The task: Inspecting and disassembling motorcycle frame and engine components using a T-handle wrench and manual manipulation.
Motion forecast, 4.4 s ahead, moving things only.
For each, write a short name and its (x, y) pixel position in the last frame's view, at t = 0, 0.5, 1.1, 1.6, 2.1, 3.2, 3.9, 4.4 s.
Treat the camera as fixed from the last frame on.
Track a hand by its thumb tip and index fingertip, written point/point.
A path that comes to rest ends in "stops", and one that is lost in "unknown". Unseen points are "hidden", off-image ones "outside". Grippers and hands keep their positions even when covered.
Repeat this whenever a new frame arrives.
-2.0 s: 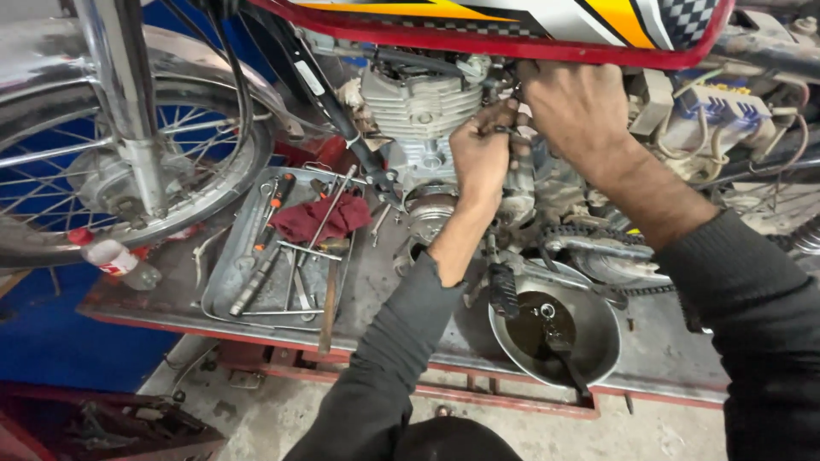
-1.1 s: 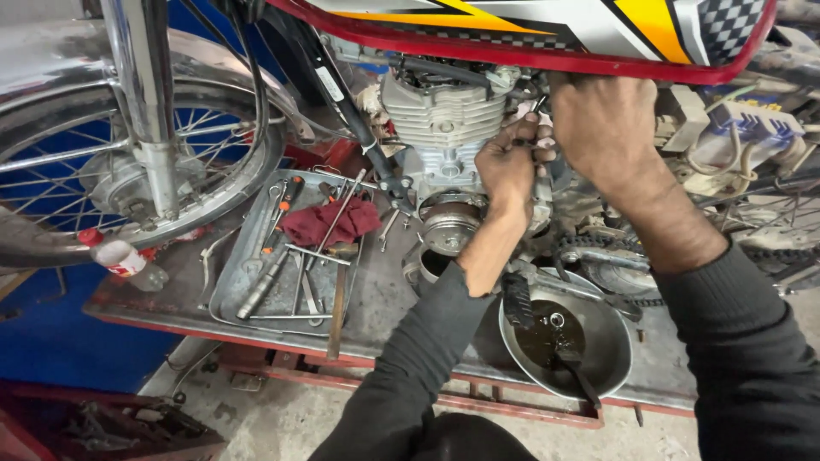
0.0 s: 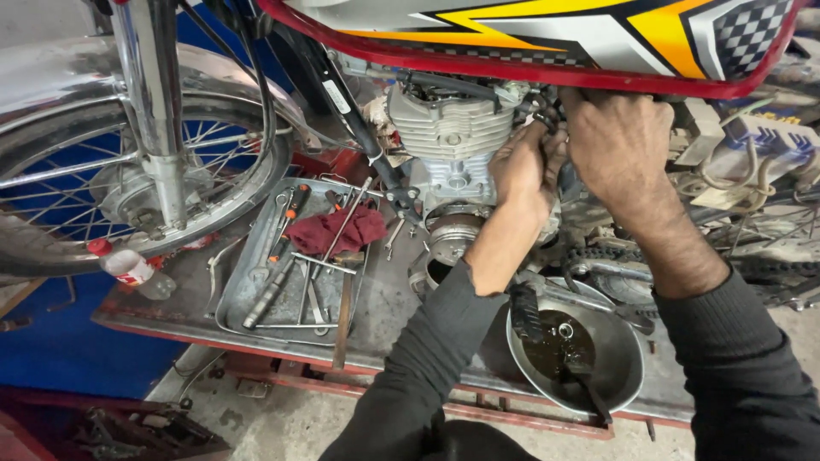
small metal engine fitting: hidden hidden (569, 149) (598, 252) (597, 272) (568, 271) (633, 212) (671, 202)
left hand: (546, 125)/(551, 122) (553, 126)/(554, 120) (561, 140)/(564, 148) (581, 253)/(591, 240) (589, 270)/(594, 259) (553, 276)/(555, 263) (641, 224)/(637, 206) (671, 213)/(675, 198)
right hand: (579, 100)/(579, 87) (582, 104)/(579, 93) (595, 140)/(600, 94) (622, 253)/(615, 242) (608, 278)/(607, 264) (581, 279)/(591, 258) (729, 224)/(735, 219) (756, 185)/(739, 182)

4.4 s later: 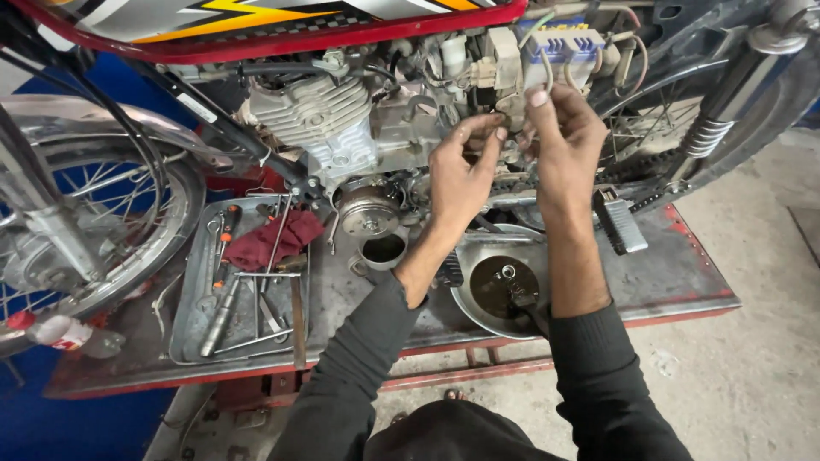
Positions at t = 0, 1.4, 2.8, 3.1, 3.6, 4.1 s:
small metal engine fitting: (497, 128) (528, 65) hidden hidden hidden hidden
red wire with beige sleeve: (641, 58) (641, 58) (633, 40) (635, 37) (617, 28) (654, 57)
left hand: (499, 138)/(500, 124) (523, 42)/(534, 53) (640, 94)/(639, 81) (628, 114)/(626, 109) (613, 119)/(611, 112) (588, 100)/(591, 114)
right hand: (534, 94)/(528, 95) (570, 77)/(567, 115) (637, 42)/(634, 57) (631, 25)/(630, 41) (625, 7)/(631, 17) (677, 59)/(673, 64)

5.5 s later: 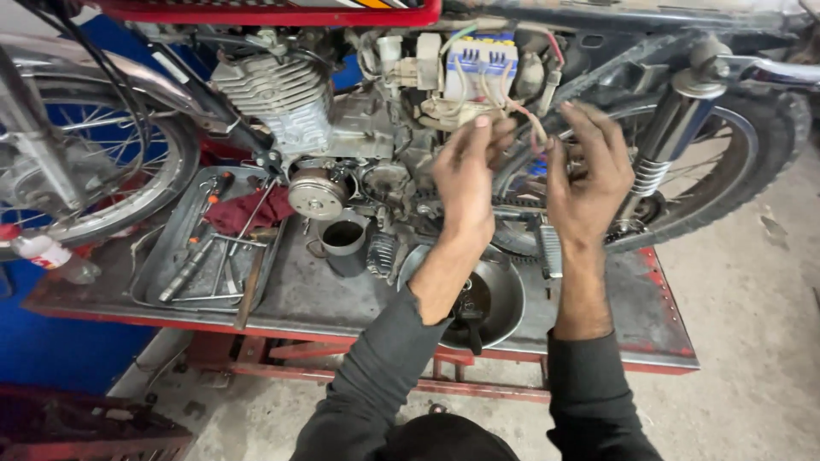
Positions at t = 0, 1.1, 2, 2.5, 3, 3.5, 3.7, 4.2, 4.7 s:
wooden-handled hammer: (251, 282) (251, 282) (251, 282) (251, 282) (251, 282) (251, 282) (251, 282) (251, 282) (230, 285)
small metal engine fitting: hidden (470, 79) (466, 77) (466, 81) (467, 82) (397, 193) (344, 250) hidden hidden
left hand: (486, 121)/(497, 116) (445, 84)/(451, 73) (447, 81)/(452, 69) (446, 84)/(452, 71) (447, 88)/(454, 78) (389, 181)/(390, 173) (341, 250)/(345, 240) (248, 314)/(241, 303) (218, 311)/(217, 299)
right hand: (561, 134)/(564, 107) (504, 78)/(502, 66) (492, 76)/(486, 64) (491, 82)/(485, 70) (487, 81)/(481, 70) (412, 203)/(412, 197) (346, 253)/(342, 246) (250, 294)/(252, 292) (210, 251)/(223, 251)

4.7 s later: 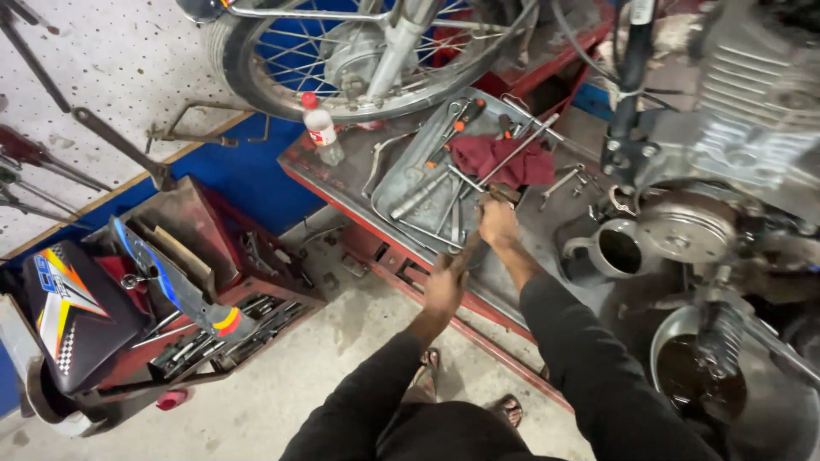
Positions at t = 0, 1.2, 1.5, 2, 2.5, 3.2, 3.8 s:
small steel spanner: (561, 184) (561, 184) (561, 184) (553, 170) (530, 180) outside outside
red rag: (502, 160) (485, 165) (457, 161) (443, 169) stops
left hand: (466, 272)/(467, 258) (468, 163)/(457, 176) (429, 165)/(406, 154) (465, 197)/(461, 189) (493, 179)/(490, 175) outside outside
right hand: (475, 202)/(481, 204) (525, 169)/(528, 169) (542, 157)/(544, 160) (548, 189)/(545, 190) (529, 196)/(523, 200) outside outside

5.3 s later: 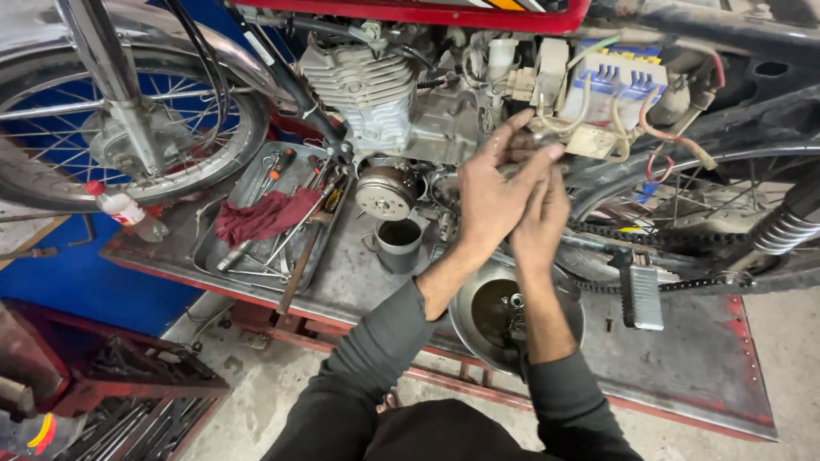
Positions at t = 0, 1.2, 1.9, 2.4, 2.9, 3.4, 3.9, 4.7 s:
left hand: (564, 156)/(538, 116) (544, 132)/(546, 115) (534, 122)/(529, 100) (546, 136)/(542, 120) (547, 136)/(540, 116) (540, 140)/(539, 120) stops
right hand: (546, 166)/(512, 186) (519, 155)/(509, 156) (489, 151)/(487, 149) (547, 157)/(519, 195) (496, 162)/(477, 156) (499, 164)/(495, 162) (558, 171)/(567, 174) (508, 157)/(505, 161)

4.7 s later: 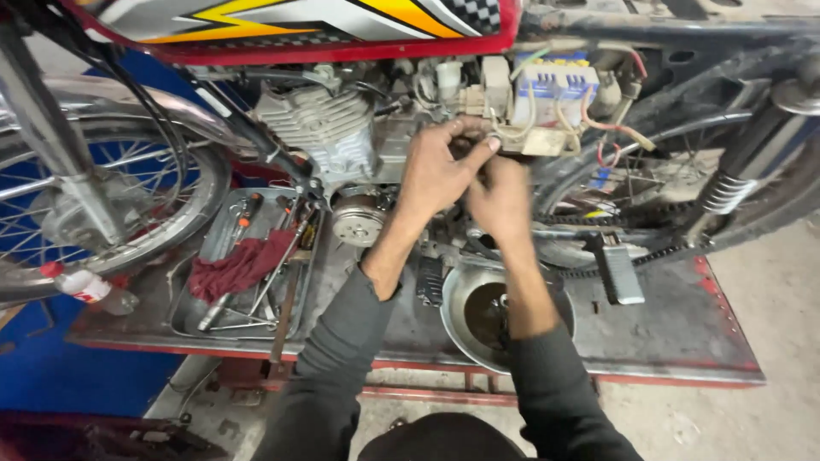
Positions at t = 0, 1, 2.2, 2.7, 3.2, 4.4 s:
right hand: (468, 164)/(466, 168) (461, 167)/(448, 185) (503, 181)/(512, 182) (450, 173)/(443, 172) (477, 186)/(489, 190) (505, 192)/(504, 197)

